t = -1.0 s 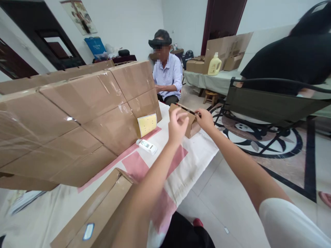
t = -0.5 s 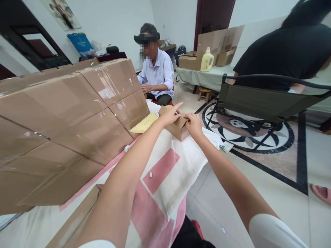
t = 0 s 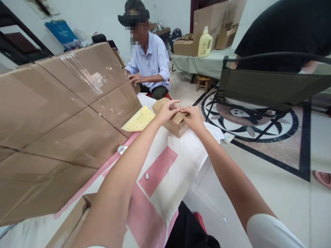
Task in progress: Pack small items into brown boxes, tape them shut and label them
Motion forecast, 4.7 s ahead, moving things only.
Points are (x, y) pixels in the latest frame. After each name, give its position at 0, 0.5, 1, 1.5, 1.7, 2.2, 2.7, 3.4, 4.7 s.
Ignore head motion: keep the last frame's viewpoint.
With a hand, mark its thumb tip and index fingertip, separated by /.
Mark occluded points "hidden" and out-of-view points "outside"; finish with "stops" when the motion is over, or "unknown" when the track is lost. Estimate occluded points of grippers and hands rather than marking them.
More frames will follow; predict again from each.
small brown cardboard box: (172, 119) (171, 120) (171, 119) (171, 121) (174, 121) (174, 121) (167, 112) hidden (144, 97)
taped brown cardboard box: (72, 224) (72, 224) (72, 224) (72, 224) (72, 224) (72, 224) (72, 224) (72, 224) (91, 229)
left hand: (178, 110)/(180, 101) (177, 113)/(174, 103) (177, 115)/(173, 101) (178, 115)/(175, 100) (179, 116)/(178, 101) (179, 115)/(176, 100) (158, 147)/(160, 150) (162, 151)/(164, 159) outside
right hand: (185, 117)/(179, 113) (184, 116)/(178, 114) (181, 119)/(181, 108) (184, 119)/(182, 109) (185, 120)/(184, 110) (185, 120)/(185, 110) (178, 113)/(180, 105) unknown

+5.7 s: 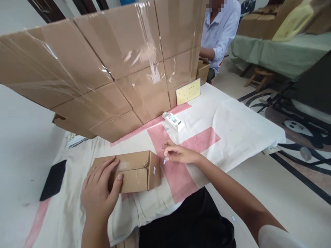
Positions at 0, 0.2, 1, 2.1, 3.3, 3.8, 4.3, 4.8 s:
taped brown cardboard box: (127, 172) (126, 172) (124, 173) (229, 135) (212, 78) stops
brown box with notched flaps: (70, 127) (70, 127) (70, 127) (70, 127) (70, 127) (70, 127) (68, 113) (48, 115)
white printed packet: (77, 140) (77, 140) (77, 140) (77, 140) (77, 140) (77, 140) (72, 122) (58, 129)
small blue-edged label: (166, 161) (155, 170) (155, 169) hidden hidden hidden hidden hidden
left hand: (119, 174)/(119, 161) (119, 174)/(119, 160) (141, 188)/(130, 173) (240, 161)/(244, 153) (203, 120)/(202, 123) (66, 141)/(71, 141) (75, 132)/(77, 130) (73, 133)/(66, 126)
right hand: (165, 160)/(167, 159) (157, 171)/(159, 168) (153, 172)/(153, 156) (242, 159)/(250, 158) (241, 136)/(240, 136) (127, 144)/(125, 142) (54, 127)/(62, 122) (40, 125)/(49, 126)

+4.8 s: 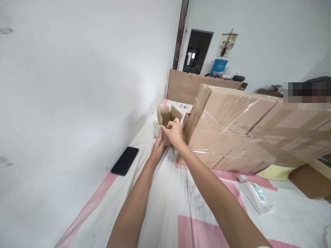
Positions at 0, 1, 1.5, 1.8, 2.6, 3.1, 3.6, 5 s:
brown box with notched flaps: (169, 123) (250, 224) (259, 217) (235, 206) (249, 223) (228, 213) (235, 218) hidden
white printed packet: (157, 130) (213, 230) outside outside (230, 208) (230, 208) hidden hidden
left hand: (165, 140)/(162, 131) outside (210, 242)/(216, 246) outside/(215, 241) (201, 243)/(193, 202) (206, 213)/(191, 188) (208, 219)/(217, 205) unknown
right hand: (163, 127)/(168, 131) outside outside/(315, 215) (303, 238)/(291, 204) outside/(288, 221) (265, 233)/(259, 215) (269, 236)/(268, 228) (264, 198)/(270, 203)

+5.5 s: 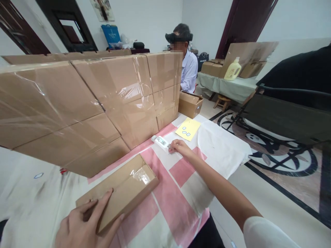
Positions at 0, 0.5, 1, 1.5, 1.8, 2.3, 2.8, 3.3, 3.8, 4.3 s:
strip of clear tape: (170, 147) (171, 148) (170, 150) (170, 150) (170, 152) outside outside (96, 215) (99, 212) (100, 204)
left hand: (117, 215)/(108, 193) (118, 215)/(107, 194) (118, 215)/(107, 196) (120, 213)/(109, 193) (121, 212)/(110, 192) outside/(114, 232) outside (63, 247)/outside (88, 212)/(84, 219) (93, 207)/(88, 216)
right hand: (169, 145)/(174, 148) (168, 146)/(176, 148) (169, 148)/(177, 149) (168, 148)/(177, 150) (167, 151)/(176, 152) outside outside (107, 199)/(103, 181) stops

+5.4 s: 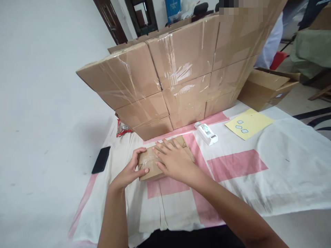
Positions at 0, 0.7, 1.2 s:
brown box with notched flaps: (163, 159) (160, 160) (153, 161)
left hand: (148, 166)/(146, 151) (146, 154)/(144, 148) unknown
right hand: (156, 161)/(154, 149) (260, 134)/(259, 131) (251, 126)/(269, 119)

